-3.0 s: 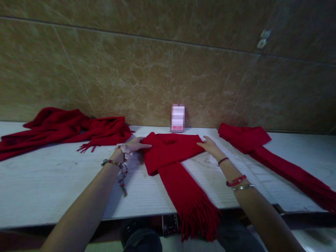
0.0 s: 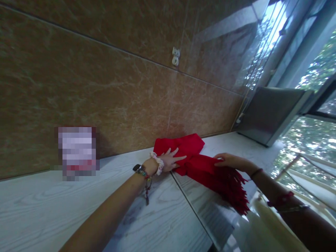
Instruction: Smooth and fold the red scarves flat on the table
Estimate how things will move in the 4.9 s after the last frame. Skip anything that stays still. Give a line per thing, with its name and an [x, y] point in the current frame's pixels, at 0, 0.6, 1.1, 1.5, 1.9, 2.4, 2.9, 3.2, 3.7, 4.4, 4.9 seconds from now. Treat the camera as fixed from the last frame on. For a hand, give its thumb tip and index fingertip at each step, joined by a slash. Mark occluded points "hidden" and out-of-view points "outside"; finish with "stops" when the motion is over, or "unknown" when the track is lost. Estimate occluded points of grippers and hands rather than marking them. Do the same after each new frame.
right hand: [213, 166]/[212, 164] [221, 168]/[218, 162] [227, 167]/[221, 160] [221, 180]/[218, 170] [235, 176]/[227, 162] [222, 184]/[214, 170] [243, 197]/[245, 203] [219, 167]/[213, 167] [193, 167]/[191, 167] [193, 173]/[187, 171] [80, 246]/[68, 248]

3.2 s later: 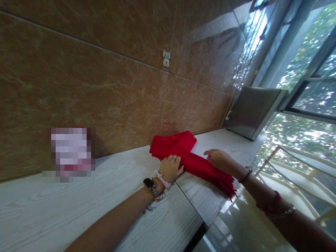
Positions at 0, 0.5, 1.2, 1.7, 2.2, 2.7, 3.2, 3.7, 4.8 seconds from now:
red fringed scarf: [188, 157] [183, 152] [189, 151] stops
left hand: [182, 166]/[179, 161] [179, 166]/[181, 165] [174, 180]/[171, 174] [24, 238]/[48, 215] outside outside outside unknown
right hand: [208, 160]/[203, 159] [186, 161]/[184, 161] [186, 166]/[180, 164] [83, 236]/[72, 239] outside outside outside outside [143, 156]/[145, 154]

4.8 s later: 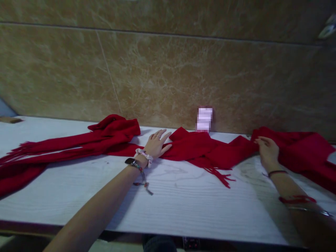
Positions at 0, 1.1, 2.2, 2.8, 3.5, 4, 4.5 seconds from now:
red fringed scarf: [202, 149] [208, 149] [221, 148] [234, 149] [231, 150] stops
red fringed scarf: [100, 138] [100, 138] [124, 146] [122, 150] [128, 137] [115, 143] [116, 125]
left hand: [171, 145]/[171, 134] [171, 141]/[169, 140] [163, 144]/[161, 137] [154, 137]/[150, 125] [135, 145]/[129, 126] unknown
right hand: [254, 136]/[252, 135] [214, 154]/[209, 142] [198, 157]/[191, 149] [267, 134]/[255, 132] [147, 145]/[146, 129] [151, 141]/[151, 134] [151, 137]/[154, 129]

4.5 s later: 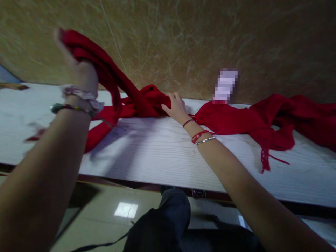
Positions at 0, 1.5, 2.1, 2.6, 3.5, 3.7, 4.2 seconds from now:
red fringed scarf: [252, 122] [252, 122] [252, 122] [248, 122] [207, 117] stops
red fringed scarf: [123, 91] [125, 100] [120, 102] [126, 102] stops
right hand: [162, 106]/[165, 97] [139, 109]/[143, 92] [170, 133]/[170, 112] [222, 124]/[216, 112] [232, 124]/[228, 115] [235, 123]/[233, 110] [239, 123]/[234, 116]

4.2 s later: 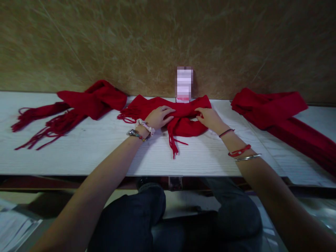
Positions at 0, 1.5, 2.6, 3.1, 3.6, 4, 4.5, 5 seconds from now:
left hand: [173, 117]/[175, 111] [178, 129]/[182, 121] [167, 118]/[172, 108] [166, 108]/[169, 107] [146, 100]/[147, 101] [177, 119]/[179, 107] [171, 118]/[175, 112] [176, 119]/[179, 115]
right hand: [198, 117]/[194, 111] [214, 113]/[210, 108] [203, 109]/[201, 108] [193, 129]/[191, 122] [206, 104]/[205, 106] [200, 110]/[201, 109] [216, 104]/[215, 101] [191, 124]/[188, 122]

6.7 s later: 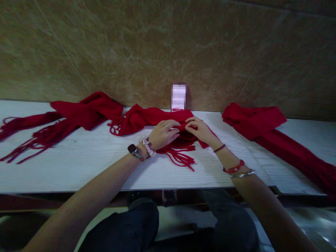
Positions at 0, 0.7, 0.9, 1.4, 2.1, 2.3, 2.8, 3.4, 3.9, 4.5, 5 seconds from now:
red fringed scarf: [176, 120] [177, 120] [179, 124] [175, 122] [173, 124] [173, 125] [171, 126] [170, 129] [172, 126] [169, 131] [171, 128]
left hand: [179, 134]/[179, 133] [178, 132]/[178, 133] [172, 127]/[173, 128] [161, 119]/[161, 121] [134, 110]/[135, 111] [140, 115]/[141, 115] [159, 127]/[163, 125] [162, 127]/[163, 122] [151, 115]/[155, 112] [161, 128]/[160, 123] [151, 115]/[154, 115]
right hand: [185, 128]/[185, 129] [191, 122]/[190, 125] [197, 119]/[196, 121] [208, 116]/[207, 118] [217, 117]/[215, 119] [211, 124]/[209, 127] [203, 122]/[203, 122] [202, 122]/[202, 119] [210, 112]/[207, 113] [199, 128]/[198, 126] [206, 118]/[205, 117]

